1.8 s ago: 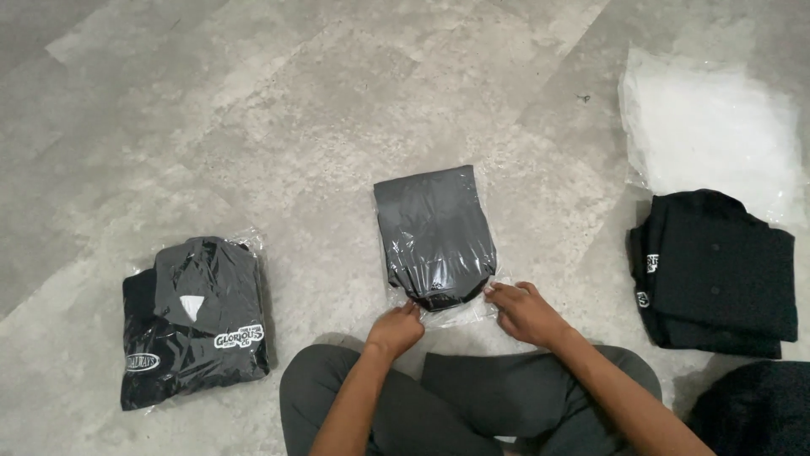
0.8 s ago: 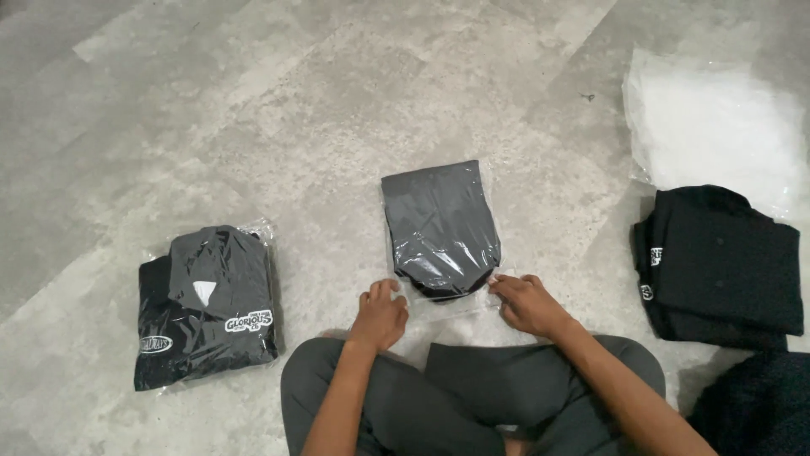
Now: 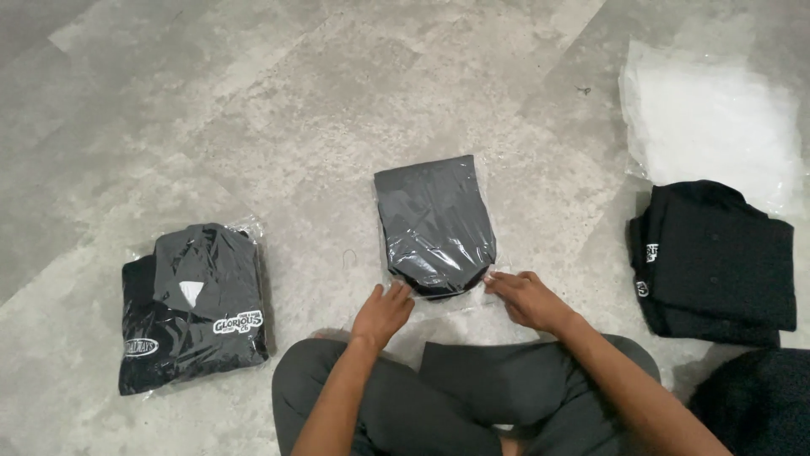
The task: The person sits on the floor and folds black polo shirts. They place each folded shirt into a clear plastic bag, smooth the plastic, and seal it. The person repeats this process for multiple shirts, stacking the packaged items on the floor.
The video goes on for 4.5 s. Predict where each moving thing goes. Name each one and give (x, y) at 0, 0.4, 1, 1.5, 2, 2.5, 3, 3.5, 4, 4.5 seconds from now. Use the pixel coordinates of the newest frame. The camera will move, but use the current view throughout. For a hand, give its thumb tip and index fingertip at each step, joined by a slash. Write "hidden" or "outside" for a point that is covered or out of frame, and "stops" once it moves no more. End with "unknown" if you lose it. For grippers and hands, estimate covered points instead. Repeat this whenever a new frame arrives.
left hand: (389, 316)/(404, 308) (389, 317)/(398, 312) (401, 312)/(404, 298) (400, 297)/(394, 302) (391, 294)/(390, 296) (398, 286)/(391, 290) (387, 290)/(373, 294) (382, 287)/(375, 292) (425, 264)/(410, 242) (443, 274)/(433, 229)
right hand: (508, 301)/(488, 294) (524, 307)/(501, 297) (513, 298)/(514, 300) (515, 276)/(518, 281) (511, 271)/(517, 276) (509, 277)/(513, 278) (515, 277)/(522, 272) (513, 276)/(518, 271) (512, 249)/(513, 231) (455, 274)/(445, 232)

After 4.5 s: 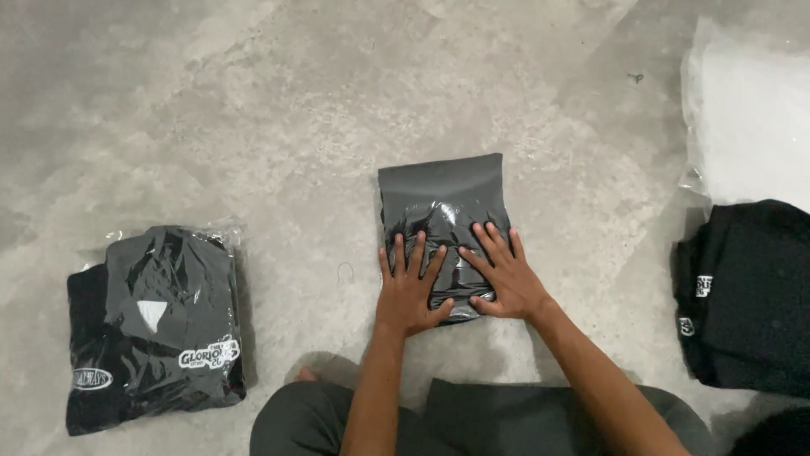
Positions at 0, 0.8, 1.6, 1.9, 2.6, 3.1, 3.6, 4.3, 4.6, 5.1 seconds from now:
dark grey polo shirt in clear plastic bag: (444, 238) (446, 240) (444, 240) (444, 242) (445, 242) (448, 256) (480, 291) (475, 294) (471, 296) (464, 290)
left hand: (453, 299)/(445, 248) (453, 299)/(446, 246) (451, 294)/(445, 244) (455, 296)/(444, 245) (501, 307)/(505, 295) (497, 314)/(502, 311) (481, 305)/(487, 280) (404, 246)/(436, 218) (417, 247)/(403, 214) (462, 285)/(456, 247)
right hand: (467, 300)/(458, 250) (468, 300)/(456, 249) (467, 294)/(454, 246) (469, 292)/(456, 247) (442, 202)/(439, 157) (464, 227)/(457, 203) (513, 345)/(498, 326) (486, 370)/(477, 345) (478, 346)/(475, 323) (467, 299)/(479, 258)

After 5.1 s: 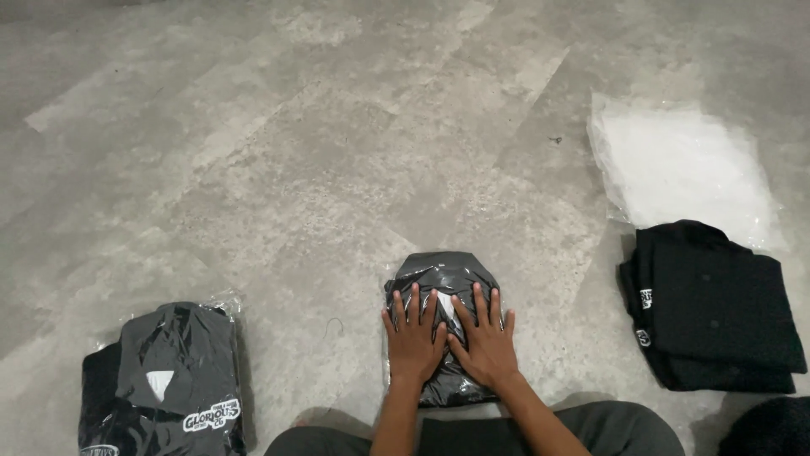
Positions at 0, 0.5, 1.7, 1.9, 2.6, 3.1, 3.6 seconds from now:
dark grey polo shirt in clear plastic bag: (444, 328) (444, 327) (449, 332) (450, 341) (336, 313) (161, 396) (172, 391)
left hand: (443, 324)/(433, 291) (443, 323)/(433, 292) (404, 327)/(388, 326) (404, 330)/(399, 334) (283, 309)/(263, 308) (91, 399)/(94, 402) (106, 400)/(96, 406)
right hand: (447, 335)/(453, 297) (448, 334)/(452, 297) (488, 323)/(510, 319) (488, 332)/(485, 338) (365, 303)/(371, 315) (192, 361)/(209, 366) (214, 370)/(235, 382)

